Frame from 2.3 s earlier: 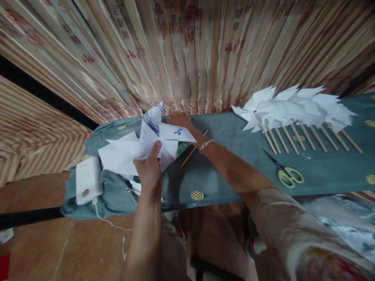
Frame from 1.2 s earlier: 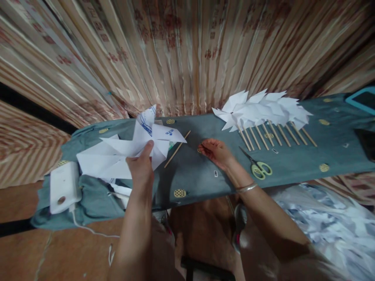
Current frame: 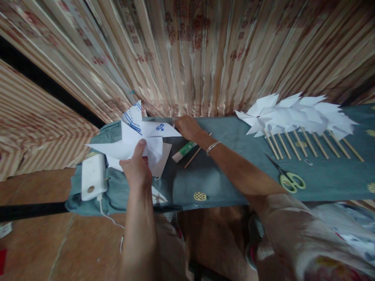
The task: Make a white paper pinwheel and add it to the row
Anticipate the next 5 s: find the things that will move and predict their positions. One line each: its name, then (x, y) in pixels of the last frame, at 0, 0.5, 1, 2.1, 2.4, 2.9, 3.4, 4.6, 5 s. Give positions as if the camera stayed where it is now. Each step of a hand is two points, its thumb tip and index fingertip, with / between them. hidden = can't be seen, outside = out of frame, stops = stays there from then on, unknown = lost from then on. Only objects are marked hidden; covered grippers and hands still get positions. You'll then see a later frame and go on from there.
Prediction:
white paper pinwheel with blue print: (142, 138) (147, 138) (166, 140) (207, 149) (213, 151) (218, 156) (231, 161) (228, 159) (242, 165)
metal thumbtack: hidden hidden hidden hidden hidden hidden (254, 167) (267, 168) (247, 169)
left hand: (144, 140)/(138, 135) (148, 139)/(143, 136) (168, 142)/(162, 136) (209, 150)/(202, 147) (216, 152)/(208, 148) (221, 158)/(215, 154) (233, 161)/(226, 159) (230, 160)/(223, 158) (247, 167)/(237, 165)
right hand: (179, 125)/(177, 129) (176, 125)/(174, 127) (168, 119)/(170, 115) (249, 168)/(242, 163) (241, 165)/(240, 166) (247, 172)/(242, 169) (256, 172)/(256, 170) (267, 171)/(263, 171) (251, 170)/(248, 172)

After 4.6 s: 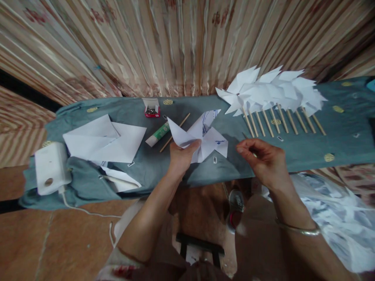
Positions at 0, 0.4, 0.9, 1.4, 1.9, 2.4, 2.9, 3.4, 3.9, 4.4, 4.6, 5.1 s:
white paper pinwheel with blue print: (200, 140) (214, 146) (214, 147) (214, 147) (215, 148) (215, 148) (216, 149) (219, 153) stops
metal thumbtack: (237, 147) (218, 149) (218, 149) (218, 149) (218, 149) (219, 150) (218, 151) (222, 155) (222, 156) (220, 155) stops
left hand: (202, 141)/(196, 140) (218, 146)/(210, 145) (220, 147)/(211, 145) (218, 148)/(211, 148) (218, 149)/(211, 146) (220, 151)/(211, 148) (219, 151)/(210, 148) (221, 155)/(213, 149) (220, 157)/(213, 152) (220, 156)/(212, 154) (219, 155)/(212, 155) (217, 154)/(211, 155)
right hand: (236, 150)/(234, 150) (221, 149)/(219, 152) (219, 151)/(219, 151) (219, 151)/(219, 151) (219, 152)/(219, 152) (218, 152)/(218, 152) (219, 151)/(225, 136) (223, 157)/(222, 153) (223, 158)/(222, 155) (221, 159)/(221, 154) (220, 158)/(221, 155) (220, 155)/(220, 154)

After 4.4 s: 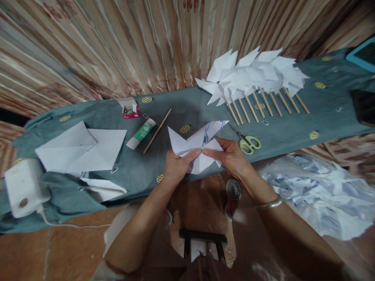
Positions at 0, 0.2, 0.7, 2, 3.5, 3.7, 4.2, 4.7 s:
white paper pinwheel with blue print: (200, 148) (199, 148) (200, 147) (201, 149) (198, 153) (203, 148) (214, 158) (209, 188)
wooden stick: (158, 131) (158, 131) (158, 131) (158, 131) (158, 131) (158, 131) (165, 130) (202, 169)
left hand: (202, 150)/(195, 149) (201, 150)/(194, 150) (199, 148)/(194, 150) (204, 150)/(198, 149) (203, 153)/(196, 150) (172, 131)/(175, 131) (167, 132)/(171, 127) (206, 174)/(202, 172)
right hand: (201, 153)/(203, 148) (201, 153)/(203, 149) (200, 150)/(203, 148) (203, 153)/(202, 147) (200, 155)/(199, 152) (206, 151)/(203, 146) (217, 161)/(213, 156) (218, 182)/(210, 187)

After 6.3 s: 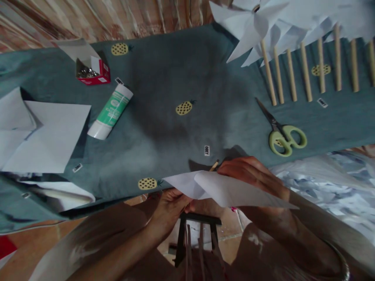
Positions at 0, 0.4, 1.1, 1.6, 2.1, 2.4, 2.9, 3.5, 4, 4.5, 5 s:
white paper pinwheel with blue print: (215, 188) (213, 185) (213, 185) (213, 185) (210, 179) (211, 171) (212, 168) (212, 167) (213, 167) (212, 166) (210, 168)
wooden stick: (199, 190) (199, 189) (201, 189) (201, 189) (197, 196) (190, 218) (186, 231) (187, 234) (191, 235) (189, 231) (186, 238)
left hand: (198, 193)/(191, 208) (198, 193)/(190, 210) (198, 194)/(193, 208) (198, 195)/(195, 207) (200, 195)/(200, 202) (204, 207)/(204, 200) (205, 212)/(203, 200) (207, 212)/(202, 202) (208, 214)/(204, 204) (207, 212)/(205, 204) (205, 219)/(206, 206)
right hand: (225, 190)/(218, 174) (221, 187)/(216, 174) (225, 184)/(217, 174) (224, 184)/(217, 174) (223, 176)/(215, 180) (218, 167)/(212, 165) (214, 168)/(214, 168) (215, 167)/(219, 163) (213, 165)/(220, 159) (216, 165)/(213, 161) (216, 167)/(210, 166)

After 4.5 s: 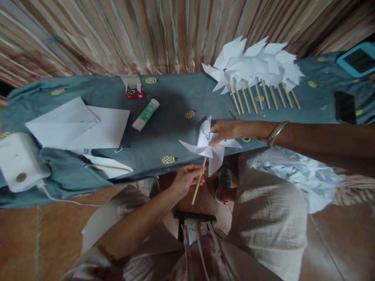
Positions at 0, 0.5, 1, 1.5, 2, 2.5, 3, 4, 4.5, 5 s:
white paper pinwheel with blue print: (209, 145) (208, 145) (208, 146) (208, 146) (208, 146) (208, 145) (211, 142) (208, 101) (204, 87) (201, 86)
wooden stick: (200, 176) (199, 177) (201, 177) (204, 178) (193, 174) (196, 174) (197, 175) (199, 140) (201, 127) (199, 124)
metal thumbtack: hidden hidden hidden hidden hidden hidden (212, 142) (208, 101) (204, 87) (201, 86)
left hand: (208, 169)/(206, 171) (208, 169)/(207, 170) (209, 169)/(207, 171) (211, 169)/(209, 172) (202, 166)/(201, 169) (204, 167)/(202, 170) (207, 167)/(205, 169) (207, 132)/(202, 133) (208, 119)/(204, 119) (205, 125)/(201, 123)
right hand: (211, 146)/(209, 144) (211, 146)/(208, 146) (210, 146)/(207, 145) (209, 146)/(206, 145) (209, 147)/(207, 145) (210, 146)/(207, 145) (208, 142)/(217, 142) (237, 114)/(220, 120) (198, 143)/(196, 145) (205, 136)/(202, 140)

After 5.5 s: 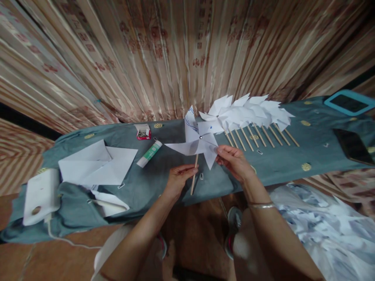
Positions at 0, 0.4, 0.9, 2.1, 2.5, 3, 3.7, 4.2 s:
white paper pinwheel with blue print: (200, 137) (199, 137) (205, 140) (199, 135) (193, 132) (199, 131) (200, 132) (197, 130)
metal thumbtack: (200, 137) (199, 137) (205, 140) (199, 135) (193, 132) (199, 131) (200, 132) (197, 130)
right hand: (215, 150)/(214, 153) (205, 162)/(204, 164) (236, 142)/(235, 141) (200, 164)/(201, 168) (189, 180)/(192, 185) (229, 150)/(229, 156) (222, 145)/(224, 145) (211, 153)/(212, 156)

